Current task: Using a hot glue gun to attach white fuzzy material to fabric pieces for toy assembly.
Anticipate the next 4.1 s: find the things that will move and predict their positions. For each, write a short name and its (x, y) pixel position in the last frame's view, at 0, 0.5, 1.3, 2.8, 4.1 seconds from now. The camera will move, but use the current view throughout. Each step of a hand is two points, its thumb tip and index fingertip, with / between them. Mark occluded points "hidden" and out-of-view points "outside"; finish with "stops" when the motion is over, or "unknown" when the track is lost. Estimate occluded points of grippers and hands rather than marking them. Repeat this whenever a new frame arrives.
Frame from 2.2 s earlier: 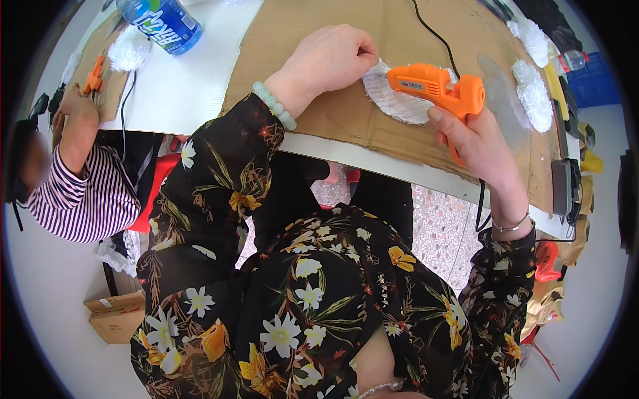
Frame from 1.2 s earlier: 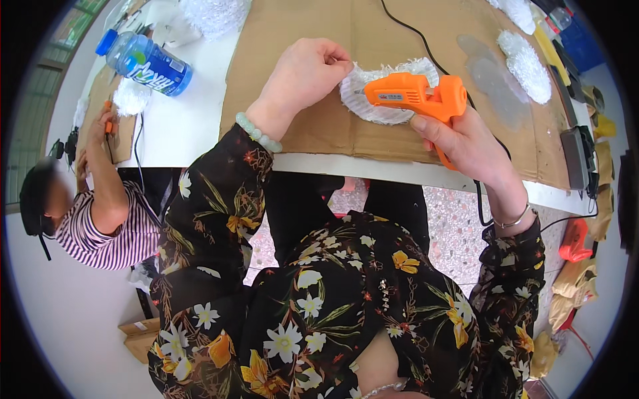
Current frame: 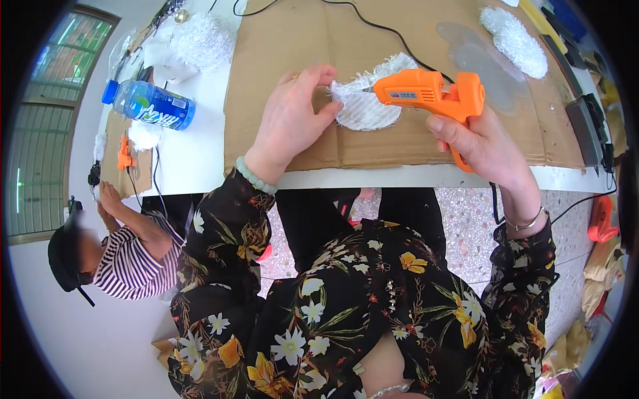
orange hot glue gun: (432, 93) (435, 98) (449, 102) (446, 127) (435, 133)
white fuzzy wing-shaped fabric piece: (373, 95) (382, 100) (375, 102) (369, 107) (372, 107)
left hand: (333, 100)/(330, 76) (334, 110)/(345, 93) (332, 117)/(352, 103) (344, 137)/(350, 130) (333, 140)/(349, 132)
right hand: (429, 124)/(432, 108) (433, 126)/(432, 114) (444, 133)/(440, 119) (445, 151)/(443, 142) (436, 166)/(434, 142)

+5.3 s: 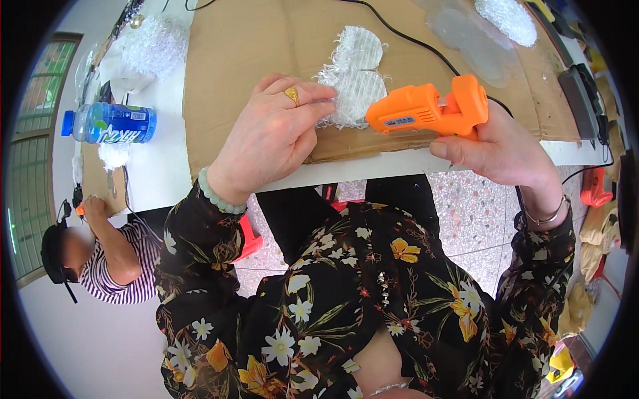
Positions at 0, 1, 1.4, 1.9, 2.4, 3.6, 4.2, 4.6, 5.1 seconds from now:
orange hot glue gun: (432, 110) (438, 105) (425, 107) (451, 83) (452, 86) (440, 83) (454, 75) (454, 70) (417, 107)
white fuzzy wing-shaped fabric piece: (351, 76) (339, 79) (341, 81) (339, 80) (335, 75) (322, 86) (320, 84) (328, 77) (325, 110)
left hand: (305, 121)/(326, 110) (296, 126)/(315, 113) (294, 123)/(319, 113) (327, 128)/(314, 117) (332, 122)/(334, 112) (310, 117)/(315, 110) (241, 81)/(241, 68) (327, 119)/(331, 99) (296, 159)/(300, 151)
right hand: (435, 147)/(434, 121) (439, 141)/(436, 118) (425, 142)/(425, 121) (446, 120)/(446, 111) (446, 125)/(446, 118) (435, 118)/(437, 122) (449, 106)/(446, 116) (450, 103)/(449, 112) (418, 143)/(418, 130)

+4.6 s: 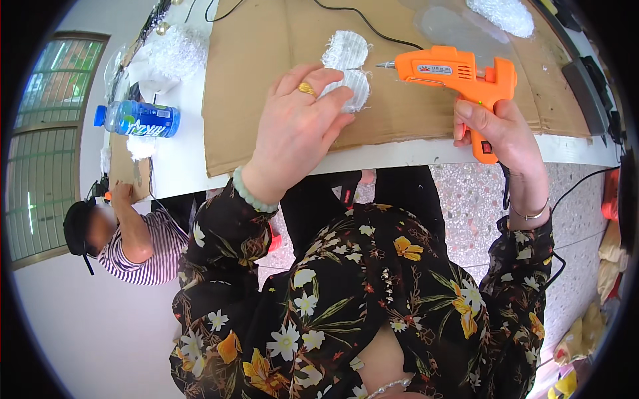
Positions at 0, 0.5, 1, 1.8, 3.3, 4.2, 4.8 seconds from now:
orange hot glue gun: (461, 72) (426, 105) (396, 135) (404, 110) (442, 131) (432, 131) (411, 136)
white fuzzy wing-shaped fabric piece: (343, 74) (340, 105) (348, 124) (362, 104) (398, 119) (382, 120) (365, 125)
left hand: (342, 113)/(346, 94) (310, 150)/(315, 143) (310, 160)/(314, 153) (319, 125)/(325, 119) (362, 134)/(363, 134) (340, 134)/(342, 134) (330, 140)/(329, 140)
right hand: (457, 102)/(457, 111) (427, 138)/(427, 127) (401, 167)/(398, 148) (405, 138)/(401, 126) (445, 166)/(438, 138) (432, 162)/(431, 150) (412, 167)/(408, 148)

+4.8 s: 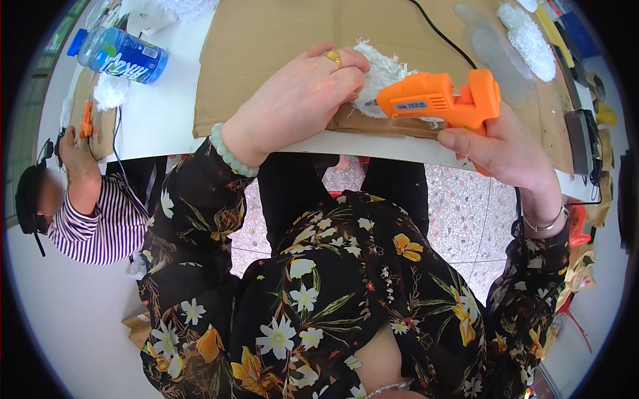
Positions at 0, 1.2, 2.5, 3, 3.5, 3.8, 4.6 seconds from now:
orange hot glue gun: (442, 100) (480, 102) (488, 102) (482, 103) (468, 98) (470, 93) (498, 90)
white fuzzy wing-shaped fabric piece: (387, 82) (396, 87) (413, 80) (420, 79) (414, 76) (406, 74) (425, 71)
left hand: (343, 94)/(344, 92) (346, 94)/(358, 94) (375, 101)/(375, 95) (382, 94)/(380, 90) (372, 82)/(373, 78) (368, 76)/(371, 68) (394, 89)/(400, 66)
right hand: (442, 135)/(435, 116) (477, 146)/(476, 119) (486, 139)/(482, 117) (483, 143)/(477, 119) (469, 131)/(462, 108) (469, 129)/(464, 92) (497, 127)/(492, 92)

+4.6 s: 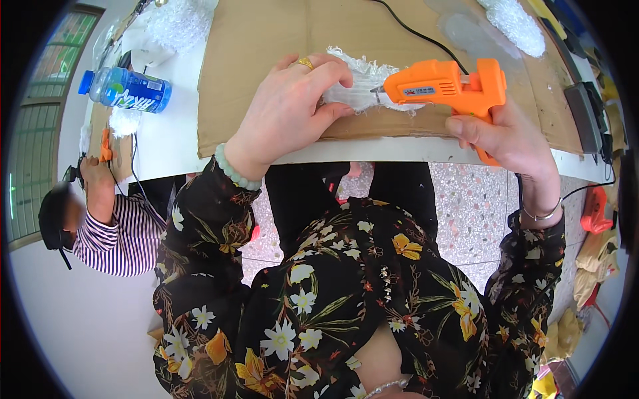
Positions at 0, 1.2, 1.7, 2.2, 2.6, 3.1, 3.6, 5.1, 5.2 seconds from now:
orange hot glue gun: (449, 87) (472, 54) (468, 53) (476, 65) (481, 66) (490, 68) (436, 26) (396, 23) (398, 23)
white fuzzy wing-shaped fabric piece: (371, 84) (375, 73) (372, 75) (373, 82) (373, 79) (379, 75) (377, 66) (337, 64) (338, 64)
left hand: (345, 106)/(344, 84) (360, 88)/(349, 57) (355, 85)/(347, 57) (349, 103)/(347, 62) (344, 93)/(341, 58) (351, 104)/(356, 93) (349, 95)/(347, 90) (323, 90)/(303, 18) (323, 91)/(305, 18)
right hand: (449, 127)/(446, 90) (468, 87)/(466, 94) (463, 79)/(458, 94) (474, 91)/(466, 105) (476, 94)/(468, 102) (485, 97)/(474, 101) (427, 49)/(410, 66) (382, 44)/(376, 55) (382, 45)/(376, 55)

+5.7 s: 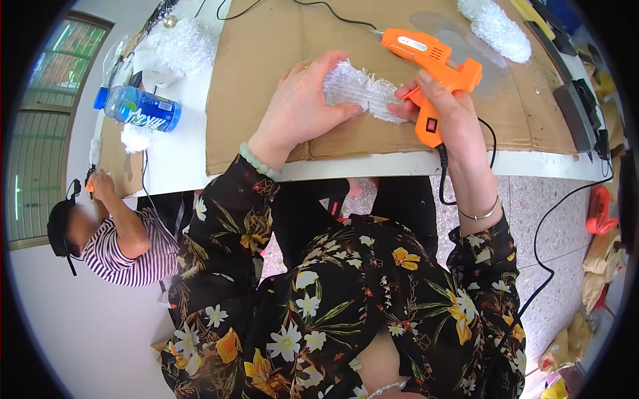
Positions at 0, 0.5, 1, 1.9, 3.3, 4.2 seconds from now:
orange hot glue gun: (434, 62) (445, 58) (448, 55) (451, 56) (384, 71) (374, 72)
white fuzzy wing-shaped fabric piece: (366, 94) (371, 87) (374, 85) (384, 84) (353, 88) (349, 92)
left hand: (354, 106)/(343, 54) (339, 79)/(322, 37) (301, 58)/(305, 37) (321, 83)/(343, 60) (313, 72)/(311, 54) (311, 76)/(311, 57)
right hand: (423, 71)/(408, 82) (433, 66)/(417, 77) (436, 66)/(421, 81) (438, 68)/(423, 77) (376, 99)/(382, 99) (363, 97)/(377, 105)

